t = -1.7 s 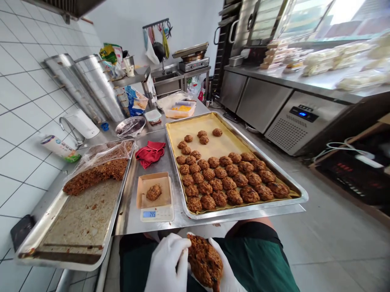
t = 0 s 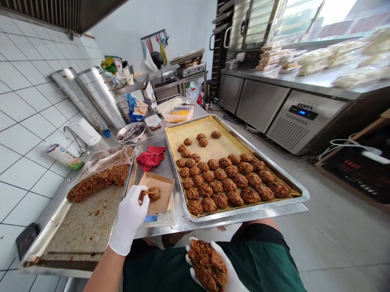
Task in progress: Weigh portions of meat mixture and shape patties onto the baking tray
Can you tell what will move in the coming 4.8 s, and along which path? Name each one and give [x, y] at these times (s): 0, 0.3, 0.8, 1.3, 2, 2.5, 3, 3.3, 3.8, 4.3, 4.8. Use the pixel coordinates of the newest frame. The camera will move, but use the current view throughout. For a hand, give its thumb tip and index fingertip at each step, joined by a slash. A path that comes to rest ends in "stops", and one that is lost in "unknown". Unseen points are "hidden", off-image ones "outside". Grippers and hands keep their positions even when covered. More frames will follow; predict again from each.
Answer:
meat patty: [154, 193] [155, 198] [154, 197] [154, 197] [156, 192] [160, 191] [156, 195] [154, 196] [154, 196] [157, 194] [148, 187]
left hand: [145, 196]/[147, 191] [145, 189]/[146, 182] [196, 261]/[203, 263] [163, 235]/[171, 227] [147, 196]/[153, 193] [157, 192]/[158, 193] [151, 188]/[154, 183] [182, 231]/[185, 232] [190, 258]/[201, 261] [160, 198]/[162, 190] [152, 179]/[156, 182]
right hand: [208, 242]/[194, 243] [209, 241]/[195, 243] [206, 242]/[196, 242] [205, 245]/[193, 243] [205, 243]/[194, 244] [205, 243]/[195, 243] [206, 242]/[197, 243] [206, 240]/[196, 242] [223, 223]/[209, 214] [203, 242]/[193, 241] [206, 240]/[197, 240]

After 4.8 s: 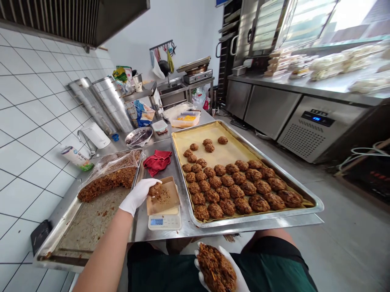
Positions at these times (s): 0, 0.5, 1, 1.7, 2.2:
large lump of meat mixture: [217, 268] [214, 265] [214, 265] [213, 260] [214, 259]
meat patty: [155, 190] [143, 217] [137, 221] [148, 236] [153, 232]
left hand: [160, 181]/[163, 185] [147, 204]/[146, 201] [134, 200]/[141, 211] [140, 215]/[156, 225] [166, 227]/[161, 220]

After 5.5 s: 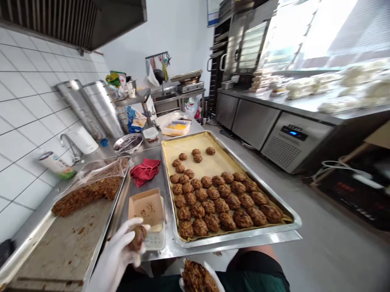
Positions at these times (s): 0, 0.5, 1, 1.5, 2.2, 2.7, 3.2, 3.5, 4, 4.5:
large lump of meat mixture: [199, 277] [203, 270] [213, 274] [227, 279] outside outside outside outside outside outside
meat patty: [136, 237] [166, 187] [184, 179] [200, 172] stops
meat patty: hidden hidden hidden hidden hidden hidden [139, 232] [148, 211] stops
left hand: [136, 227]/[140, 225] [188, 186]/[184, 187] [206, 169]/[209, 162] [232, 276]/[224, 250] [170, 268]/[171, 283] [168, 269]/[172, 258] [147, 224]/[149, 226] [139, 202]/[142, 200] [172, 288]/outside [138, 213]/[142, 207]
right hand: [204, 259]/[193, 259] [270, 223]/[252, 207] [308, 231]/[298, 216] unknown

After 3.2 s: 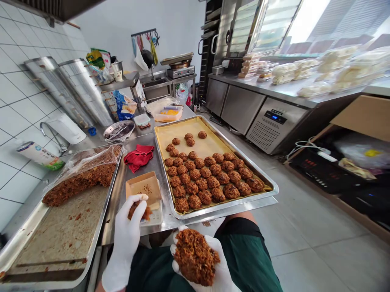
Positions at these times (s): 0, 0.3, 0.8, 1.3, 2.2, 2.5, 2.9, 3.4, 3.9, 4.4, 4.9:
large lump of meat mixture: [196, 256] [191, 259] [189, 254] [186, 255] [192, 255] [192, 255] [195, 252] [190, 255] [191, 252] stops
meat patty: [139, 211] [146, 192] [146, 192] [144, 192] [147, 193] [141, 189] [139, 189] [139, 189] [141, 188] [138, 186] [145, 194]
left hand: [147, 202]/[149, 204] [137, 183]/[140, 182] [174, 252]/[174, 260] [137, 195]/[140, 189] [140, 191]/[145, 191] [136, 185]/[139, 182] [181, 250]/[191, 251] [125, 188]/[129, 187] [135, 189]/[137, 190] [130, 186]/[133, 184] [137, 188]/[140, 185]

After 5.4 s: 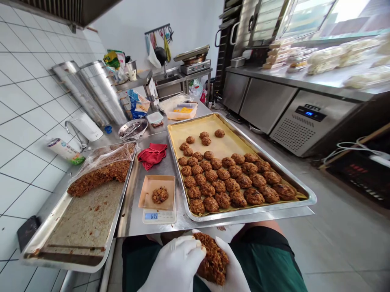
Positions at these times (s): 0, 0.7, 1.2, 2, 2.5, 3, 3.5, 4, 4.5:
meat patty: [160, 195] [160, 195] [158, 187] [142, 208] [144, 207] [142, 211] [142, 215] [141, 212] [139, 217]
left hand: [201, 257]/[208, 251] [167, 214]/[177, 207] [160, 190]/[165, 186] [148, 198]/[145, 190] [140, 194]/[146, 192] [150, 204]/[146, 202] [145, 197]/[148, 206] [148, 205]/[144, 200] [140, 197]/[143, 208]

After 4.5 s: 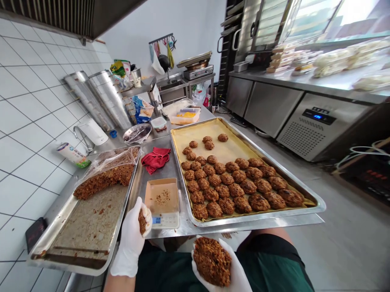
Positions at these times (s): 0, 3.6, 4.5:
large lump of meat mixture: [212, 261] [218, 254] [203, 258]
meat patty: [142, 221] [232, 157] [232, 157]
left hand: [143, 200]/[146, 212] [217, 240]/[218, 238] [187, 238]/[189, 244]

